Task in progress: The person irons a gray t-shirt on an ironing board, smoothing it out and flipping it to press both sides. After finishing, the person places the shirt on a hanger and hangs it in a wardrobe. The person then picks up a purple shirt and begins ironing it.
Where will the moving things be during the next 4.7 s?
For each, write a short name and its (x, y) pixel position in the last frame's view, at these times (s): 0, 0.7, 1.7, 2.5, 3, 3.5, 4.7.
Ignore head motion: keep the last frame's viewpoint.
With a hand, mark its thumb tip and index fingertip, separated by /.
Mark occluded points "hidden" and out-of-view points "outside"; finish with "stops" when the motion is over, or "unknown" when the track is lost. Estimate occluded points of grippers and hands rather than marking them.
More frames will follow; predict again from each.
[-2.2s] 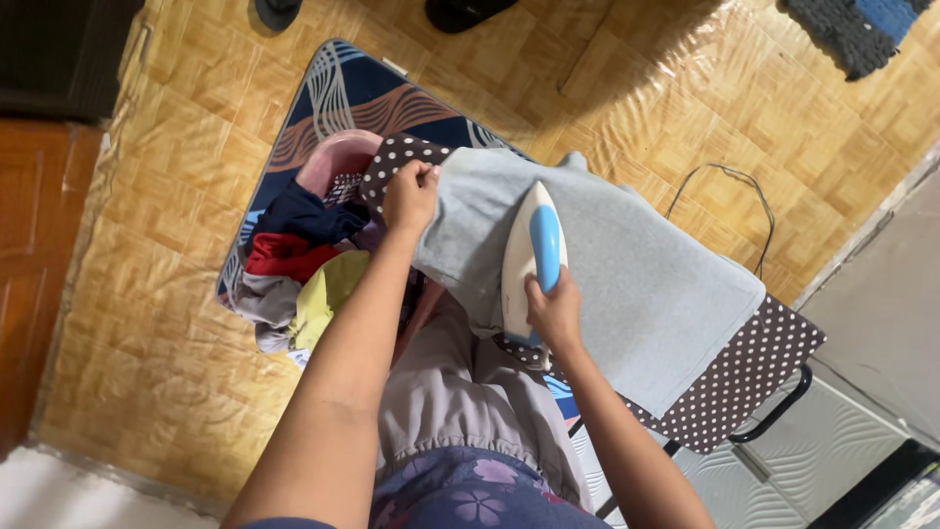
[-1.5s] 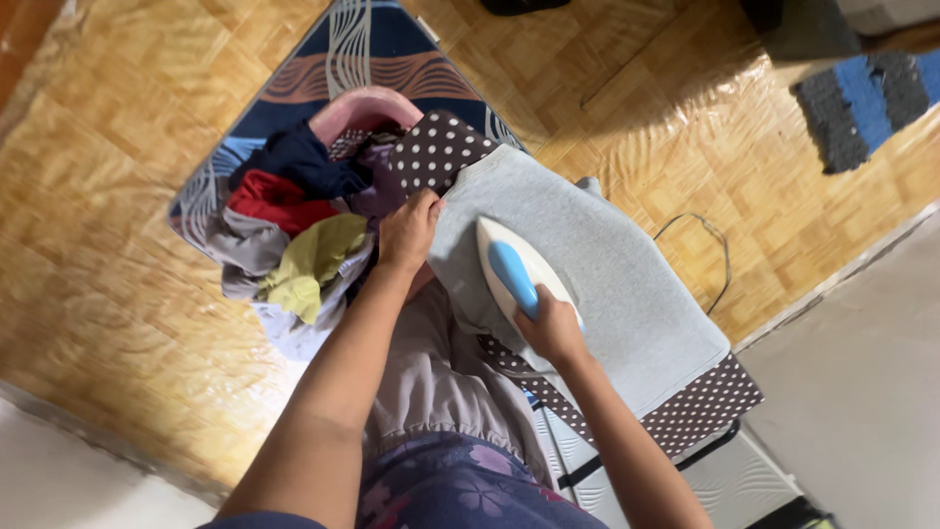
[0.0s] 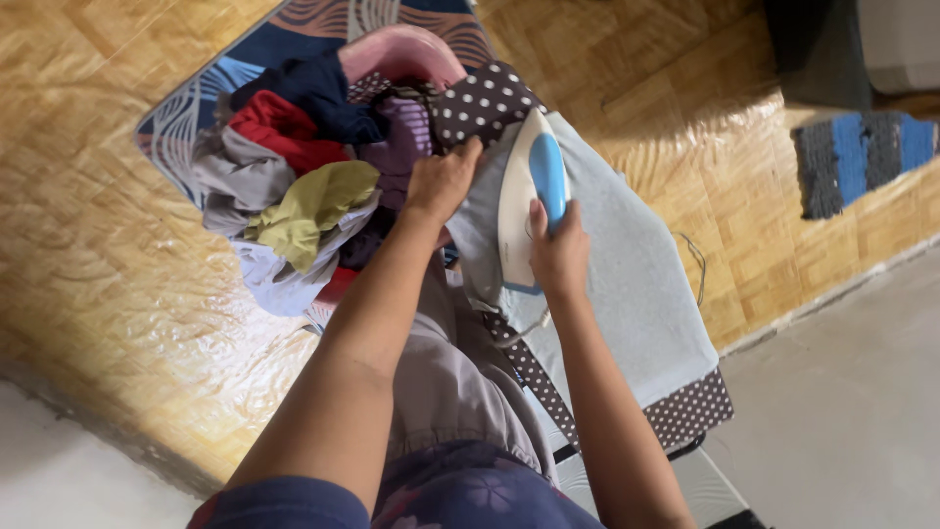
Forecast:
white and blue iron: (535, 198) (692, 200) (698, 343) (736, 433) (920, 506) outside (771, 473)
gray t-shirt: (595, 264) (628, 270) stops
left hand: (477, 156)/(470, 153) (502, 159)/(506, 144) (561, 197)/(585, 150) (591, 288)/(627, 271) (588, 322)/(622, 291) (579, 324)/(615, 286) (537, 177)/(553, 149)
right hand: (534, 217)/(552, 224) (558, 198)/(575, 204) (587, 352)/(598, 345) (575, 385)/(585, 389) (662, 341)/(658, 354) (661, 374)/(657, 387) (636, 386)/(634, 386)

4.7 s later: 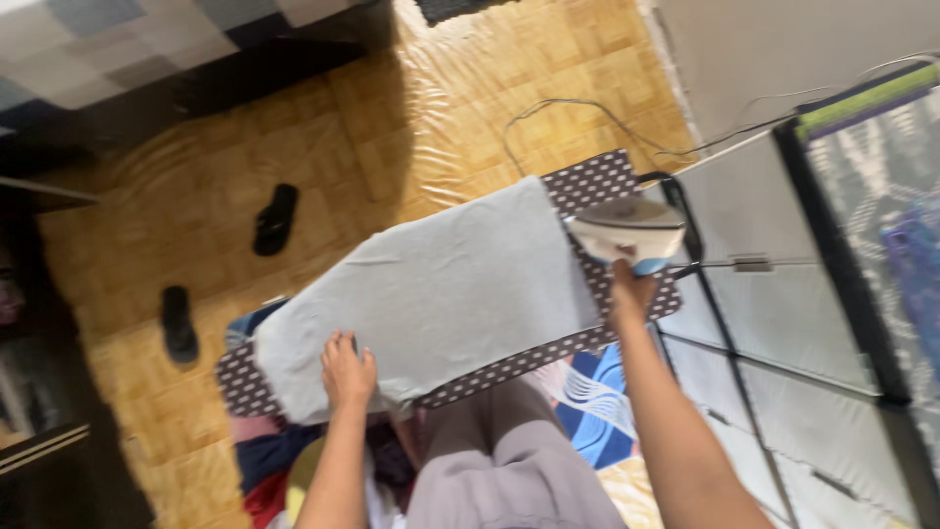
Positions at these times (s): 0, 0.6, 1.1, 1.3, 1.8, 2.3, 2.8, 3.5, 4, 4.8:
white and blue iron: (629, 235) (653, 252) stops
gray t-shirt: (426, 301) (431, 303) (448, 362) (554, 401) outside outside outside outside outside outside
left hand: (365, 349)/(349, 332) (324, 347)/(314, 342) (440, 371)/(452, 353) (533, 400)/(522, 371) outside outside outside outside outside outside
right hand: (617, 262)/(626, 256) (420, 344)/(433, 315) (470, 386)/(462, 377) (621, 443)/(603, 415) outside outside outside (877, 294)/(888, 285) (929, 309)/outside outside

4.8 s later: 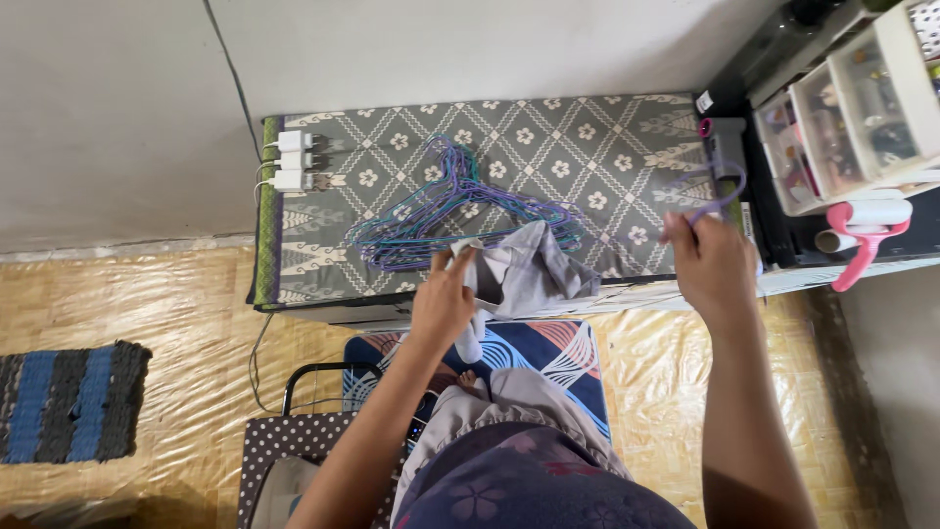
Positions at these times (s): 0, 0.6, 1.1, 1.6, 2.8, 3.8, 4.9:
gray t-shirt: (521, 276) (503, 297) (502, 311) (488, 291) (545, 318) outside outside
purple wire hanger: (705, 217) (699, 260) (694, 298) (627, 260) (690, 255) outside outside
left hand: (460, 289)/(469, 245) (548, 360)/(577, 320) (504, 291)/(482, 278) (401, 239)/(373, 250) (497, 261)/(480, 237) outside outside
right hand: (669, 220)/(670, 236) (538, 323)/(532, 312) (570, 292)/(547, 279) (612, 255)/(621, 253) (813, 205)/(745, 248) outside outside

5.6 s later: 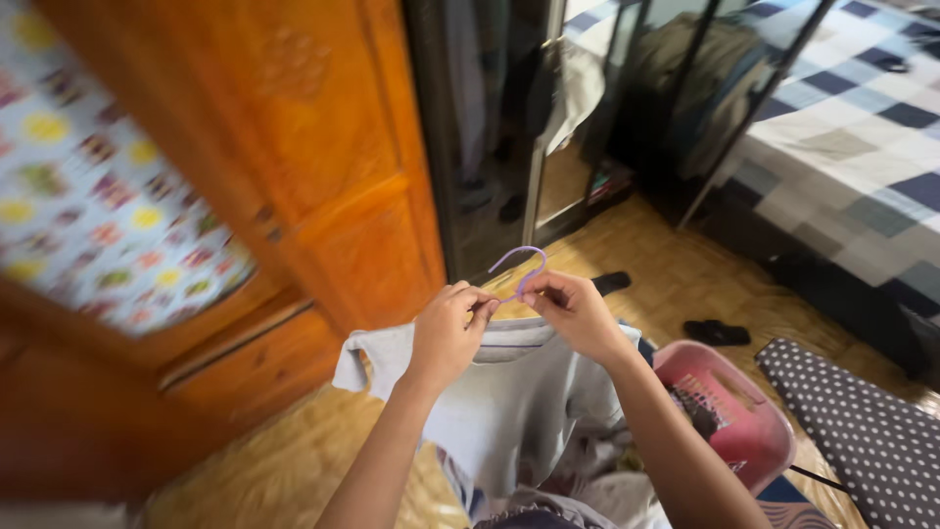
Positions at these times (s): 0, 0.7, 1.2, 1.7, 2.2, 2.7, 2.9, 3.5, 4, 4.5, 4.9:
gray t-shirt: (492, 397) (582, 110) (656, 24) outside outside outside outside outside outside outside hidden
purple wire hanger: (517, 294) (625, 60) outside outside outside outside outside outside outside hidden hidden
left hand: (496, 299)/(492, 298) (608, 72)/(604, 77) outside outside outside outside outside outside outside outside (520, 53)/(500, 58)
right hand: (526, 293)/(523, 292) (633, 89)/(632, 87) (723, 8)/(721, 3) outside outside outside outside outside outside outside (504, 43)/(495, 39)

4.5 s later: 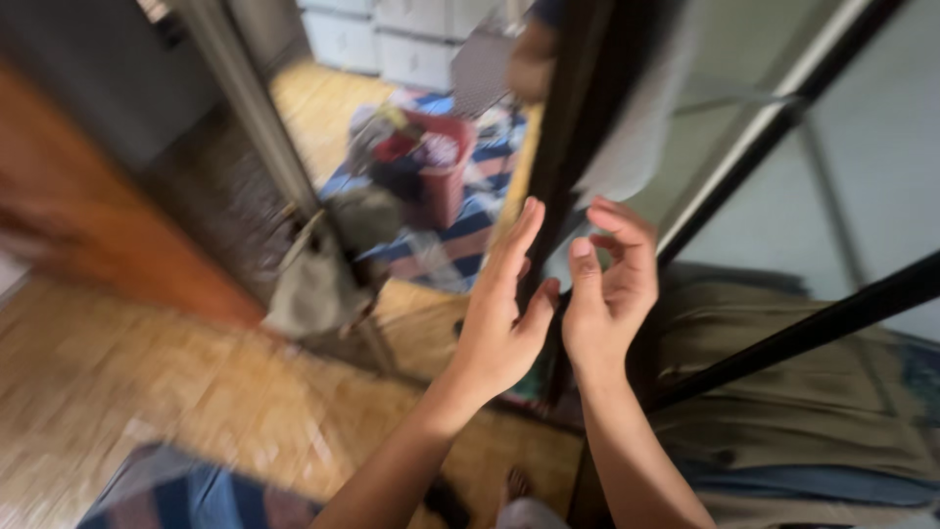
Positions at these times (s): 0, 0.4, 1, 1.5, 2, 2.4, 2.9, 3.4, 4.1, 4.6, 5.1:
purple shirt: hidden hidden (338, 491) (338, 491) (338, 491) (338, 491) (338, 491) (354, 452) (194, 511) outside outside
yellow-green garment: hidden (218, 409) (218, 409) (218, 409) (218, 409) (326, 422) (310, 423) stops
dark purple-black garment: hidden hidden (218, 441) (218, 441) (218, 441) (218, 441) (308, 430) (303, 433) (223, 490) outside outside
left hand: (548, 286)/(532, 206) (424, 298)/(396, 254) (301, 331)/(267, 323) (269, 350)/(238, 350) (266, 463)/(251, 464) (348, 444)/(344, 443) (342, 413)/(365, 402) (372, 394)/(380, 398) (244, 462)/(256, 453) (76, 499)/(115, 494) outside
right hand: (578, 243)/(592, 218) (424, 262)/(421, 241) (284, 303)/(268, 290) (238, 342)/(221, 338) (259, 441)/(246, 446) (294, 423)/(287, 427) (338, 395)/(332, 388) (321, 385)/(332, 382) (293, 410)/(305, 404) (98, 441)/(101, 443) outside

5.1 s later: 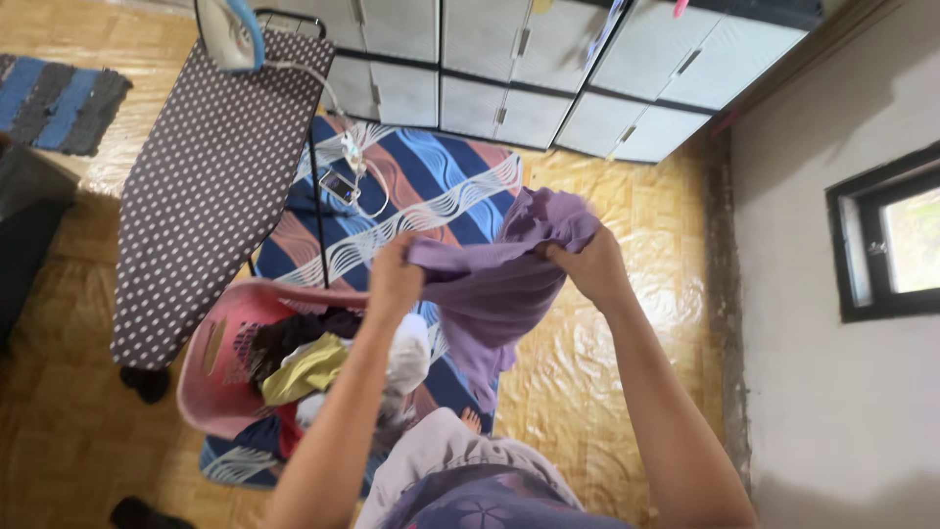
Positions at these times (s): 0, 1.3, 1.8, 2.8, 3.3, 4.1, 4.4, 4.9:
purple shirt: (496, 287) outside (258, 54) (199, 32) (242, 67) (182, 70) (172, 51) (270, 136)
left hand: (411, 265)/(424, 237) outside (182, 12)/(204, 30) (191, 27)/(194, 33) (263, 141)/(257, 140) (133, 95)/(111, 119) (184, 126)/(173, 143) (356, 234)/(353, 244)
right hand: (546, 249)/(560, 238) outside outside outside (211, 23)/(195, 22) outside/(209, 5) (260, 14)/(262, 11) (376, 126)/(374, 124)

